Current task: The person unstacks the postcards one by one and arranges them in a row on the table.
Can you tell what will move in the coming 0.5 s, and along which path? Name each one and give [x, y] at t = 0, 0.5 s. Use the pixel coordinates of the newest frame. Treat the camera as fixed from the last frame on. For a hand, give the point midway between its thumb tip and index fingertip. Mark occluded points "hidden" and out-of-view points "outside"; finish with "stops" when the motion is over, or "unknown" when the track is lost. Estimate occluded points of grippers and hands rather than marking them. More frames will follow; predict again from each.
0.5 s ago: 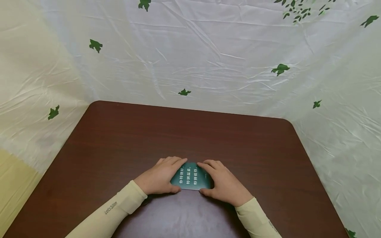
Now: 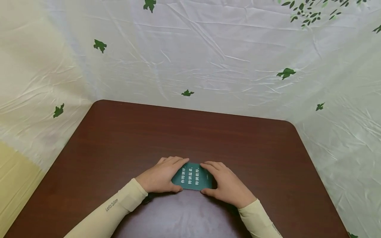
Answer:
teal postcard with three lines of white text: [192, 177] [175, 164]
left hand: [193, 172] [175, 160]
right hand: [207, 176] [190, 164]

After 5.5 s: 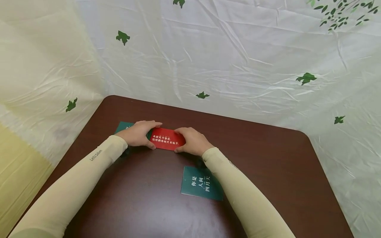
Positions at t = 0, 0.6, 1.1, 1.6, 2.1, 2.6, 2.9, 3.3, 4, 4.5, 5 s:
teal postcard with large white characters: [202, 183] [202, 183] [202, 183] [201, 185] [201, 187] [204, 183] [205, 168] [203, 149] [202, 148] [203, 149] [205, 149]
left hand: [166, 135] [165, 143] [194, 171] [204, 188] [206, 188] [209, 180] [210, 167] [207, 148] stops
right hand: [181, 141] [183, 147] [204, 162] [220, 191] [223, 192] [225, 185] [226, 171] [221, 149] [218, 149] [218, 149] [222, 151]

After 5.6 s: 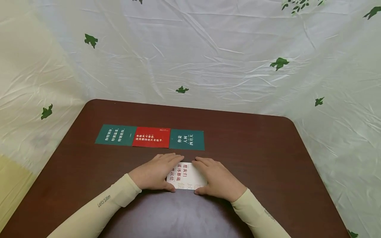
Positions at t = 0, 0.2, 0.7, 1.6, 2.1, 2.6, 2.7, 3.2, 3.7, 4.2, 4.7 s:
white postcard with red text: [186, 176] [186, 175] [186, 174] [221, 143] stops
left hand: [187, 172] [186, 172] [187, 171] [219, 141] [222, 139] [221, 139] [221, 140] [206, 149] [190, 170] stops
right hand: [200, 175] [200, 174] [200, 174] [230, 144] [234, 142] [233, 142] [233, 142] [220, 146] [200, 175] stops

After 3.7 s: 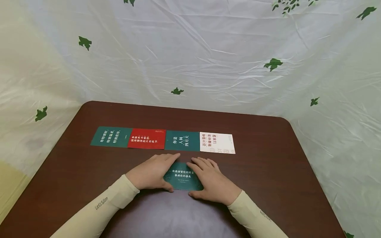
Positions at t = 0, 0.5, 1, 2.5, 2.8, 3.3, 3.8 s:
teal postcard with two lines of small text: [183, 176] [183, 176] [183, 176] [183, 175] [190, 171] [228, 148] [251, 141]
left hand: [184, 171] [183, 172] [183, 173] [185, 174] [194, 171] [231, 148] [252, 141]
right hand: [194, 176] [195, 175] [195, 175] [194, 175] [202, 170] [239, 148] [259, 141]

